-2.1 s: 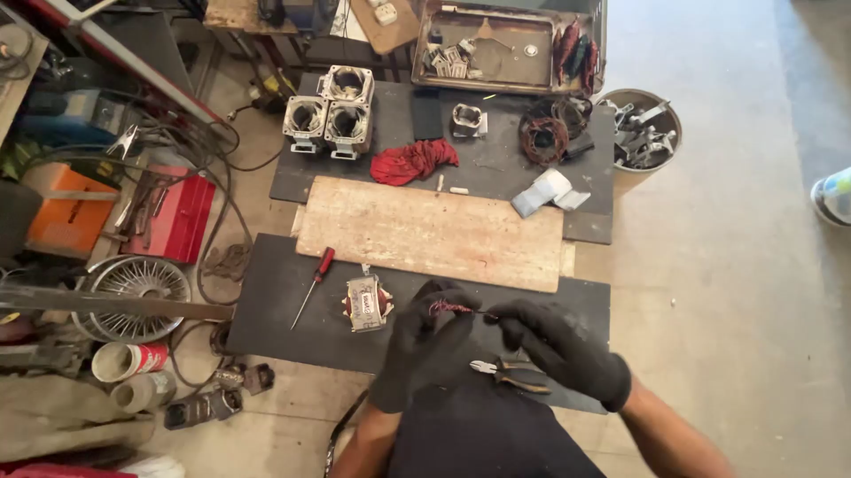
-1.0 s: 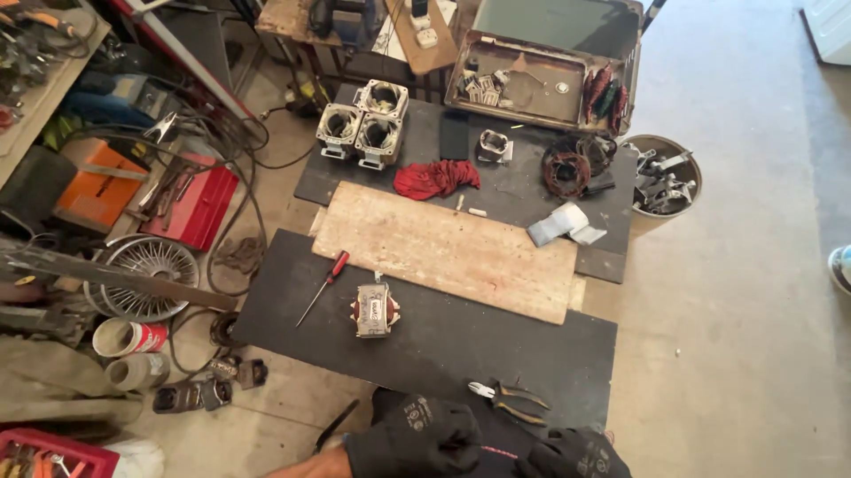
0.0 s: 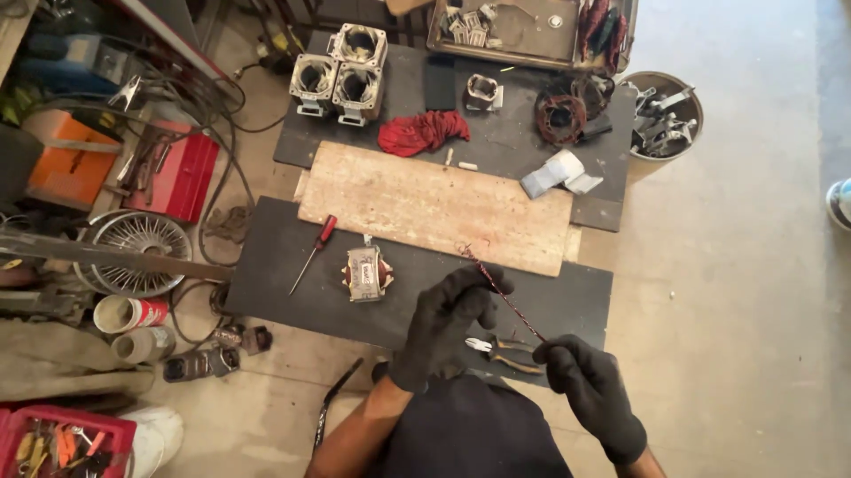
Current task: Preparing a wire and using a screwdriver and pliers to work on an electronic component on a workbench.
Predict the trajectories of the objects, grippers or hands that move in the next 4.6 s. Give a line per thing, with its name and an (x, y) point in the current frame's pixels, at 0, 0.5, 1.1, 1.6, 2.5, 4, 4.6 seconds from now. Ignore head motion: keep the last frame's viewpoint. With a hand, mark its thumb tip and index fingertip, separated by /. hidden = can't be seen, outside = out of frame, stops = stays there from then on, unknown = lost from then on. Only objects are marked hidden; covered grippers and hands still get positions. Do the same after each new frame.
twisted copper wire: (509, 304) (500, 291) (491, 278) (483, 281) (409, 274) (508, 316) (542, 320)
left hand: (481, 291)/(499, 278) (468, 269)/(483, 266) (452, 253)/(467, 263) (446, 262)/(457, 261) (362, 247)/(372, 249) (474, 305)/(488, 301) (516, 315)/(530, 303)
right hand: (560, 348)/(539, 360) (556, 348)/(537, 342) (553, 342)/(542, 323) (532, 327)/(527, 305) (477, 316)/(469, 302) (584, 358)/(569, 355) (611, 365)/(593, 364)

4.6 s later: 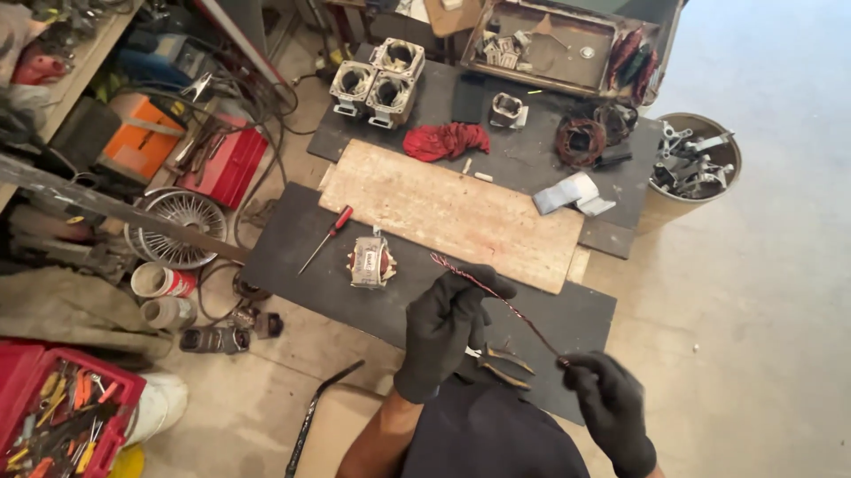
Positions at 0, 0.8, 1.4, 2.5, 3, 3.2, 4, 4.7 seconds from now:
twisted copper wire: (511, 307) (530, 299) (538, 294) (529, 291) (527, 297) (525, 294) stops
left hand: (475, 287)/(491, 279) (497, 273)/(504, 260) (504, 265)/(516, 261) (499, 263)/(511, 258) (498, 266)/(508, 266) (490, 263)/(499, 265) (482, 263)/(491, 255) (488, 262)/(495, 251)
right hand: (581, 367)/(564, 365) (600, 366)/(584, 360) (603, 353)/(577, 358) (602, 346)/(576, 346) (585, 367)/(574, 361) (566, 369)/(574, 354) (589, 352)/(575, 339) (584, 358)/(569, 351)

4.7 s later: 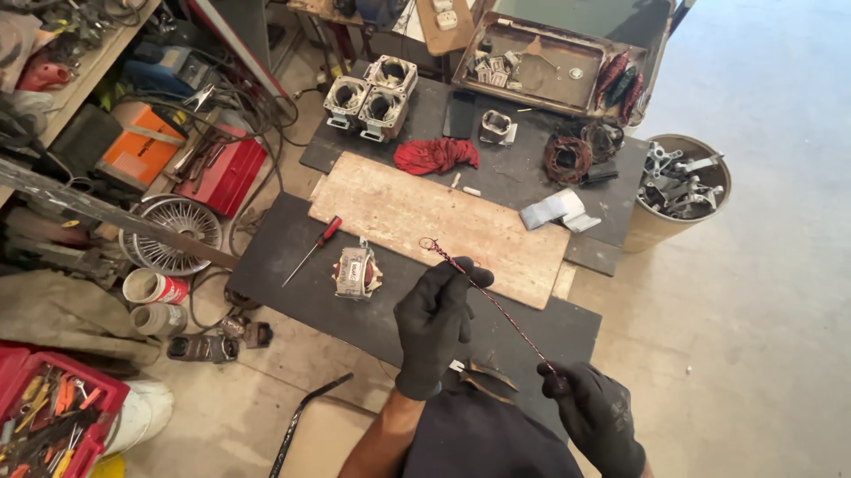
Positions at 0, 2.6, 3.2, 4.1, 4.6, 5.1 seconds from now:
twisted copper wire: (497, 305) (492, 297) (502, 299) (495, 301) (488, 297) (479, 287)
right hand: (558, 377)/(544, 369) (558, 363)/(538, 354) (569, 366)/(568, 366) (552, 370)/(553, 376) (542, 381)/(546, 387) (545, 363)/(537, 365)

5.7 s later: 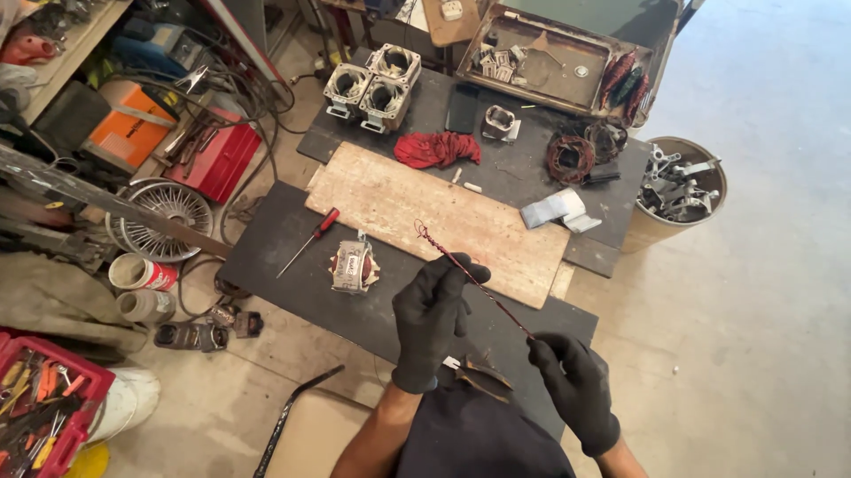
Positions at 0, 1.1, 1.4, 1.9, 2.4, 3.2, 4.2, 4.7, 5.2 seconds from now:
twisted copper wire: (484, 289) (488, 296) (488, 306) (467, 302) (477, 299) (489, 298) (487, 296) (483, 297) (485, 290)
left hand: (458, 269)/(468, 263) (473, 285)/(482, 277) (476, 292)/(486, 284) (450, 282)/(461, 277) (453, 274)/(463, 274) (459, 277)/(470, 270) stops
right hand: (538, 346)/(534, 344) (509, 348)/(496, 357) (500, 324)/(486, 356) (500, 351)/(489, 373) (537, 365)/(518, 376) (556, 361)/(551, 350) (561, 358)/(549, 350) (553, 355)/(538, 346) (546, 361)/(542, 349)

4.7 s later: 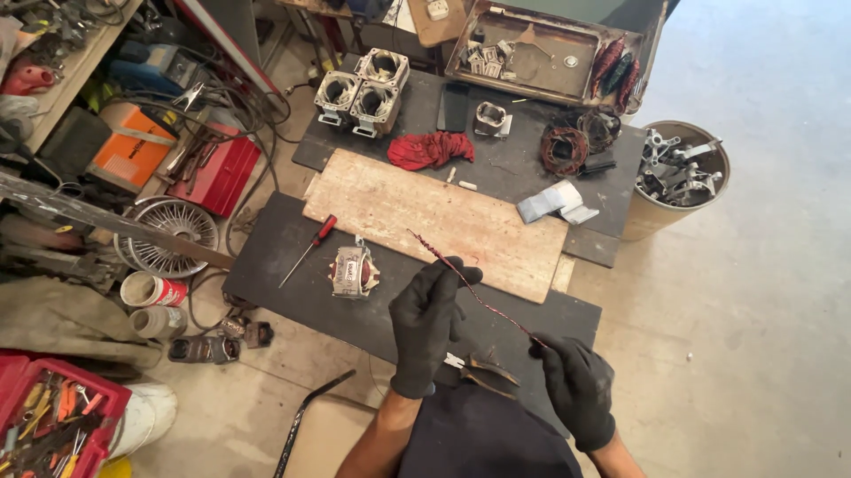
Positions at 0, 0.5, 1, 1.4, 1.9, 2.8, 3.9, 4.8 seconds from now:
right hand: (550, 348)/(535, 340) (543, 354)/(539, 342) (542, 340)/(563, 372) (551, 346)/(551, 376) (552, 348)/(554, 356) (552, 336)/(576, 381) (552, 354)/(540, 345) (542, 359)/(539, 340)

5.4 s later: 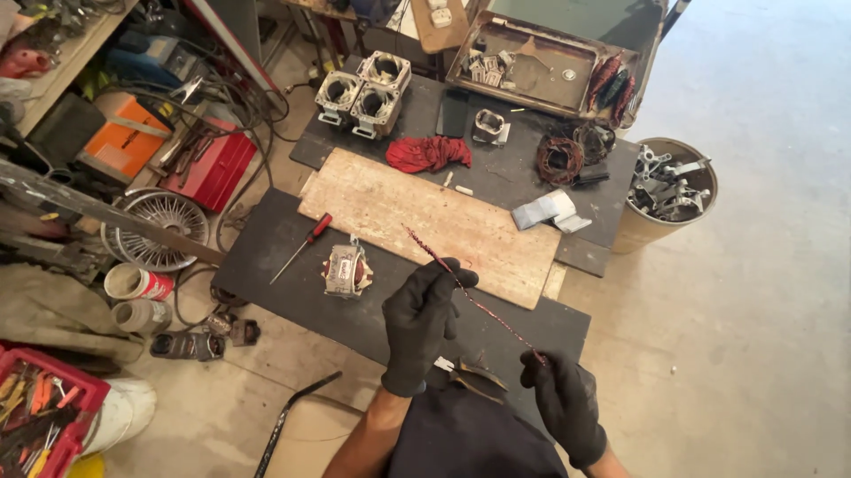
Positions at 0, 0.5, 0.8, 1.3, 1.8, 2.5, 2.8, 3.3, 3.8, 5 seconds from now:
twisted copper wire: (471, 297) (480, 292) (476, 295) (471, 331) (477, 339) (481, 339) (481, 330) (474, 338) (461, 342) (429, 362)
left hand: (447, 276)/(456, 267) (454, 275)/(465, 268) (460, 281)/(469, 275) (453, 313)/(460, 309) (464, 331)/(468, 321) (466, 337)/(468, 322) (464, 330)/(462, 317) (441, 320)/(449, 316) (438, 339)/(449, 328) (402, 377)/(424, 358)
right hand: (537, 363)/(528, 357) (527, 350)/(552, 387) (523, 352)/(502, 360) (538, 375)/(529, 419) (564, 368)/(561, 411) (566, 375)/(554, 372) (571, 373)/(566, 364) (556, 398)/(552, 391) (540, 400)/(538, 391) (477, 453)/(484, 464)

